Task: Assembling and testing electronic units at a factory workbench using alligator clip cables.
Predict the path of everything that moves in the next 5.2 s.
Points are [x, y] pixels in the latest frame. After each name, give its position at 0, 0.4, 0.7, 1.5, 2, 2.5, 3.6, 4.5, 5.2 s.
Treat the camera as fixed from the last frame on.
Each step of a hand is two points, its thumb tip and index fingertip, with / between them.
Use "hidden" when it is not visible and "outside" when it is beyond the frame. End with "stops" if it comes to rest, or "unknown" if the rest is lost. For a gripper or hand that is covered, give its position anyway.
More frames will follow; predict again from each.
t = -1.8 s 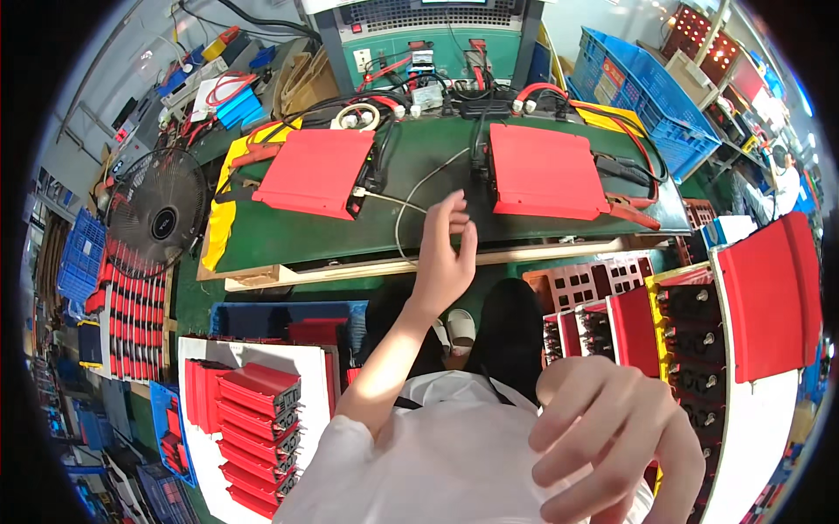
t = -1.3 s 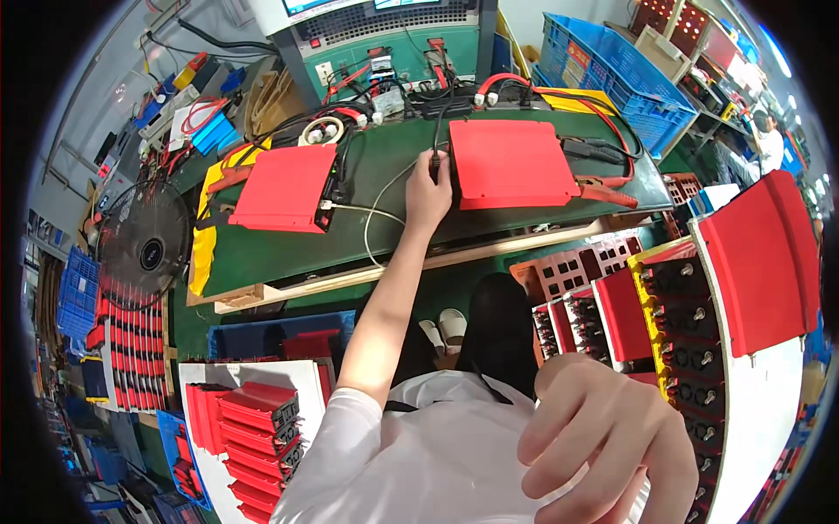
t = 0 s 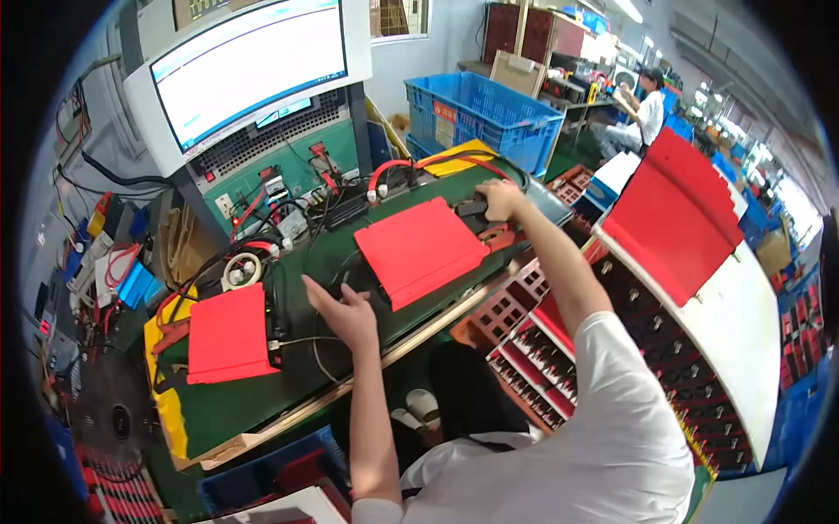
red inverter unit: [419, 252] [419, 252] [419, 252] [419, 252] [419, 252] [419, 247] [575, 292] [752, 268] [710, 179]
black alligator clamp: [472, 207] [489, 177] [482, 199] stops
left hand: [342, 286]/[303, 276] [351, 273]/[359, 287] [347, 280]/[356, 293] [348, 278]/[363, 299] [351, 277]/[335, 265] [359, 236]/[356, 239] [330, 278]/[346, 213] [432, 263]/[429, 248] [410, 268]/[410, 258]
right hand: [484, 212]/[473, 193] [487, 193]/[500, 166] [507, 196]/[524, 186] [514, 203]/[509, 205] [518, 203]/[538, 205] [478, 260]/[478, 262] [596, 335]/[632, 269] [772, 270]/[770, 290] [721, 195]/[722, 207]

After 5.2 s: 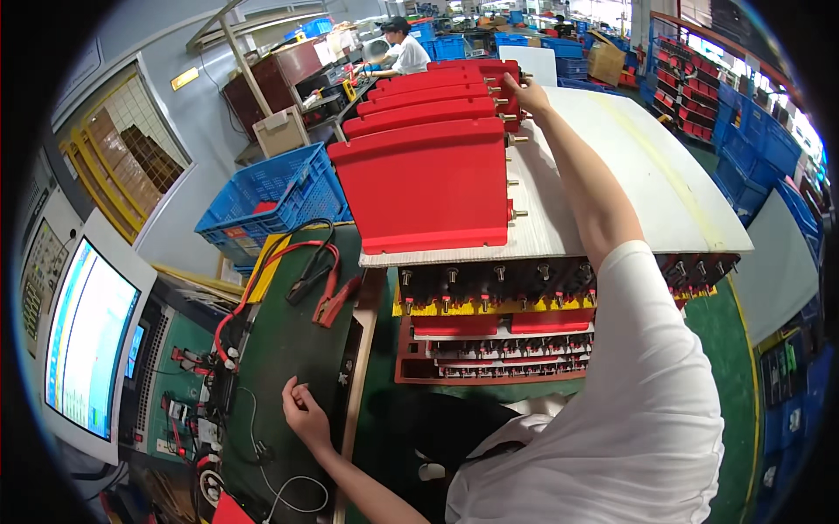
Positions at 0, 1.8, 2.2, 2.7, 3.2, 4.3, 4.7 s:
red inverter unit: [478, 71] [443, 66] [439, 67] [439, 61] hidden hidden hidden
left hand: [296, 390]/[292, 381] [300, 389]/[299, 382] [299, 388]/[298, 381] [303, 384]/[302, 376] [391, 476]/[389, 464] outside outside
right hand: [497, 75]/[511, 81] [494, 69]/[481, 84] [487, 82]/[479, 87] [522, 39]/[509, 34] [419, 324]/[397, 339] [304, 358]/[312, 363] [317, 385]/[317, 396]

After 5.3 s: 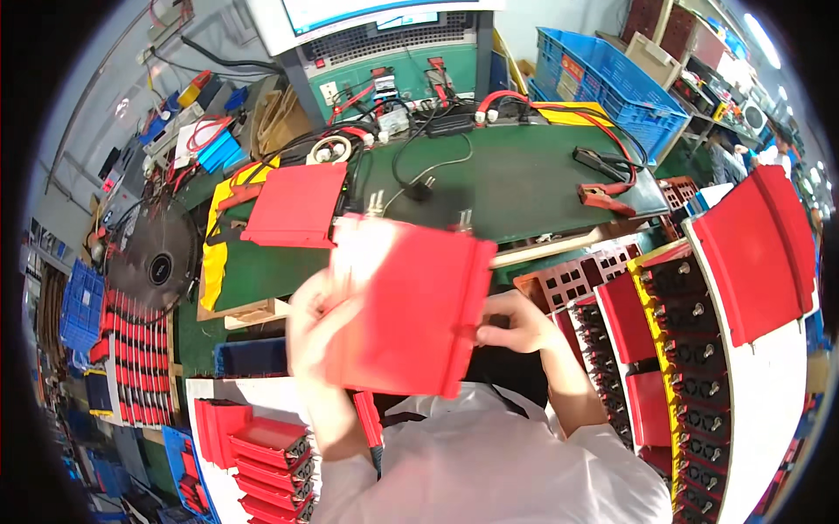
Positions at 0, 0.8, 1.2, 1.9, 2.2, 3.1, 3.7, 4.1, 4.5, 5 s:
red inverter unit: [406, 307] [536, 204] [525, 187] [522, 184] [525, 182] [511, 184] [501, 175] stops
red alligator clamp: [604, 196] [604, 196] [604, 196] [604, 196] [604, 196] [604, 196] [581, 206] [596, 201] [575, 212] [577, 220]
black power plug with cord: [419, 190] [419, 190] [436, 175] [447, 186] [450, 182] [448, 157] stops
left hand: [354, 307]/[347, 299] [427, 199]/[408, 170] [444, 182]/[435, 163] [438, 195]/[440, 174] [445, 194]/[448, 175] [468, 183]/[452, 161] [462, 198]/[468, 186] stops
right hand: [471, 332]/[463, 328] [562, 223]/[548, 242] [520, 226]/[529, 201] [506, 224]/[509, 199] [506, 221]/[509, 197] [548, 196]/[549, 185] [596, 229]/[604, 190] [604, 222]/[614, 200] [587, 229]/[590, 205] [591, 233]/[595, 214]

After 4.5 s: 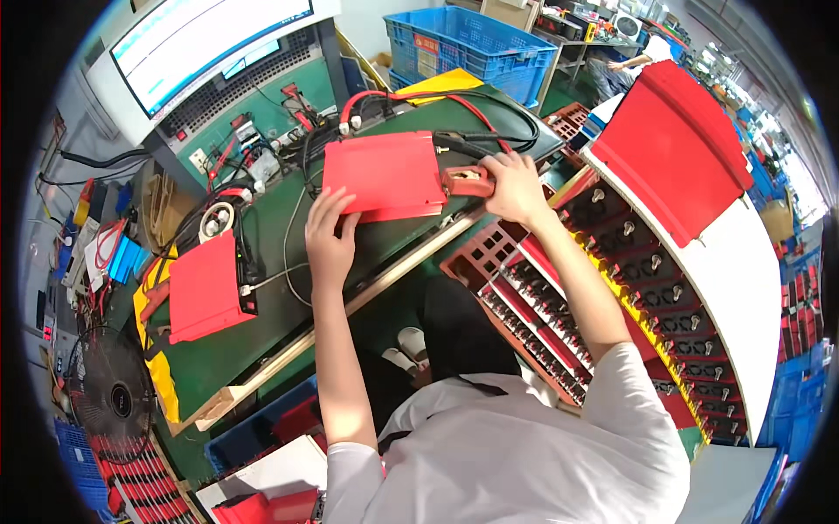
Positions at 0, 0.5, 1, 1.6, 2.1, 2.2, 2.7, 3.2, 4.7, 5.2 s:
red inverter unit: [383, 176] [384, 178] [384, 177] [382, 178] [385, 175] [384, 177] [397, 160] [383, 166] [395, 172] [395, 172]
black alligator clamp: [461, 144] [461, 144] [461, 144] [471, 136] [467, 150] [466, 151] [470, 124] [462, 116] stops
red alligator clamp: [469, 182] [475, 190] [473, 193] [489, 146] stops
black power plug with cord: [315, 189] [315, 189] [315, 189] [315, 189] [315, 189] [315, 189] [315, 189] [317, 196] [357, 206] [357, 206]
gray data cable: [291, 287] [291, 287] [291, 287] [291, 287] [291, 287] [291, 287] [291, 287] [291, 287] [316, 268] [321, 322]
left hand: [351, 214]/[347, 200] [353, 214]/[349, 200] [351, 215]/[347, 201] [360, 213]/[314, 184] [335, 202]/[290, 193] [330, 202]/[288, 195] [349, 201]/[327, 184] [335, 204]/[302, 189] [253, 308]/[230, 290] [277, 296]/[253, 278]
right hand: [487, 194]/[482, 170] [493, 196]/[491, 177] [479, 210]/[484, 180] [484, 153]/[490, 134] [484, 159]/[479, 139] [484, 160]/[479, 141] [481, 128]/[494, 107] [418, 192]/[420, 169] [250, 293]/[253, 283] [289, 279]/[294, 266]

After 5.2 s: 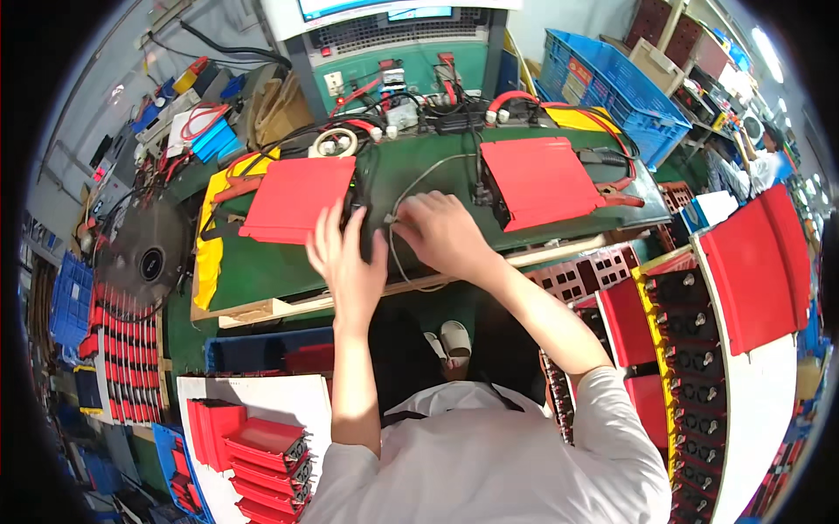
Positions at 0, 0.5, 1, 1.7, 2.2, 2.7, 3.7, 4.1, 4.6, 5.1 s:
gray data cable: [409, 282] [431, 291] [435, 283] [445, 272] [435, 275] stops
left hand: [372, 238]/[357, 212] [448, 188]/[445, 177] [465, 176]/[468, 171] [465, 171]/[468, 165] [424, 170]/[420, 178] [422, 168]/[411, 182] [426, 177]/[416, 187] [429, 181]/[419, 189] [426, 173]/[418, 180] unknown
right hand: [393, 228]/[404, 218] [509, 200]/[512, 195] [509, 227]/[520, 198] [522, 223]/[519, 205] [517, 130]/[520, 141] [490, 115]/[499, 129] [490, 126]/[500, 140] stops

